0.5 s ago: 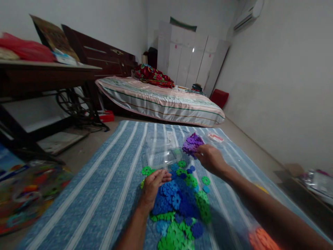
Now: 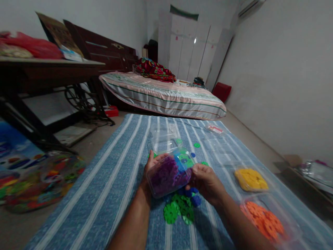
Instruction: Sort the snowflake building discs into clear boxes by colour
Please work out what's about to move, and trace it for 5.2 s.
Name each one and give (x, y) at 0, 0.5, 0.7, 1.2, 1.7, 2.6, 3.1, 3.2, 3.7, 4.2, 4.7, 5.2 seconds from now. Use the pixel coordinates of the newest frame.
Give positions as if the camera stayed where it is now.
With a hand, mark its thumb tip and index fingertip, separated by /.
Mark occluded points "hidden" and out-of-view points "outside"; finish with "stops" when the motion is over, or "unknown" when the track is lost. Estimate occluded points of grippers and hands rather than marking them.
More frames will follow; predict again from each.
clear box for purple discs: (169, 172) (176, 164) (203, 130) (197, 131) (216, 142) stops
clear box for yellow discs: (251, 180) (251, 180) (251, 180) (251, 180) (247, 176) (197, 181) (176, 171) (180, 169) (187, 164) (241, 178) (245, 182) (245, 182)
clear box for orange discs: (265, 219) (265, 219) (265, 219) (265, 219) (265, 219) (265, 219) (265, 219) (265, 219) (265, 219) (265, 219) (266, 213) (219, 220)
left hand: (155, 150)/(169, 155) (162, 152)/(169, 157) (166, 154)/(168, 156) (167, 154)/(168, 156) (168, 153)/(168, 154) (166, 155)/(167, 157) (158, 152)/(168, 156) (158, 152)/(168, 156) (165, 156)/(168, 156) (169, 155)/(170, 156) stops
right hand: (192, 170)/(192, 177) (206, 156)/(202, 164) (206, 130)/(206, 135) (193, 135)/(192, 134) (233, 167)/(239, 168) (201, 193)/(209, 203) (194, 158)/(195, 164) (198, 155)/(198, 162) (212, 152)/(207, 157) (246, 170)/(247, 175) (245, 215)/(253, 220) outside

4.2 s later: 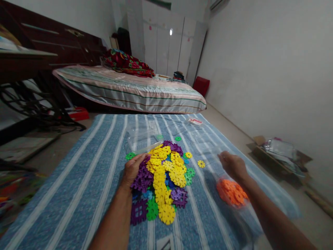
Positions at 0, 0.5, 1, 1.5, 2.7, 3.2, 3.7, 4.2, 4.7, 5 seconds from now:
clear box for orange discs: (233, 192) (234, 188) (187, 205) (160, 164) (238, 192) stops
pile of colourful snowflake discs: (161, 177) (161, 177) (161, 177) (161, 177) (161, 179) (162, 182) (162, 184) (162, 188) (160, 189) (157, 192)
left hand: (147, 154)/(149, 156) (148, 155)/(149, 156) (147, 157)/(148, 157) (141, 154)/(146, 158) (142, 160)/(142, 160) (154, 165)/(145, 159) (151, 165)/(141, 156) (149, 166)/(142, 157) (152, 159)/(144, 152) (148, 152)/(151, 154)
right hand: (219, 156)/(221, 160) (221, 194)/(226, 197) (197, 234)/(203, 239) (183, 157)/(184, 166) (183, 175)/(185, 164) (160, 167)/(163, 159) (151, 162)/(152, 153) (170, 140)/(172, 139) (153, 151)/(157, 157) (141, 164)/(138, 162)

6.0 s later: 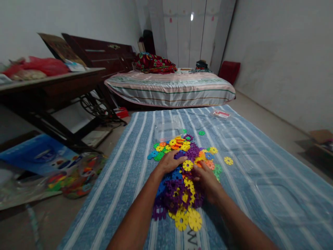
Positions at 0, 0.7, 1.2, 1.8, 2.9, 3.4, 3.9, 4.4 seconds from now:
left hand: (187, 158)/(184, 157) (170, 211)/(172, 180) (172, 193)/(166, 172) (174, 154)/(170, 148) (182, 175)/(174, 163) (179, 149)/(178, 140) (184, 153)/(180, 149) (181, 147)/(183, 142)
right hand: (193, 164)/(193, 161) (195, 147)/(193, 149) (182, 147)/(188, 153) (171, 169)/(171, 161) (184, 175)/(184, 169) (193, 159)/(192, 155) (202, 156)/(200, 155) (202, 156)/(199, 155)

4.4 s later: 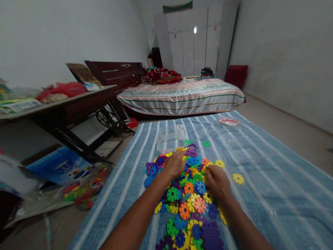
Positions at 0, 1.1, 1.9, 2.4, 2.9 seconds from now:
pile of colourful snowflake discs: (187, 194) (187, 196) (186, 200) (189, 201) (190, 205)
left hand: (184, 162)/(186, 155) (184, 167)/(185, 159) (160, 168)/(151, 165) (191, 173)/(188, 162) (153, 190)/(146, 190)

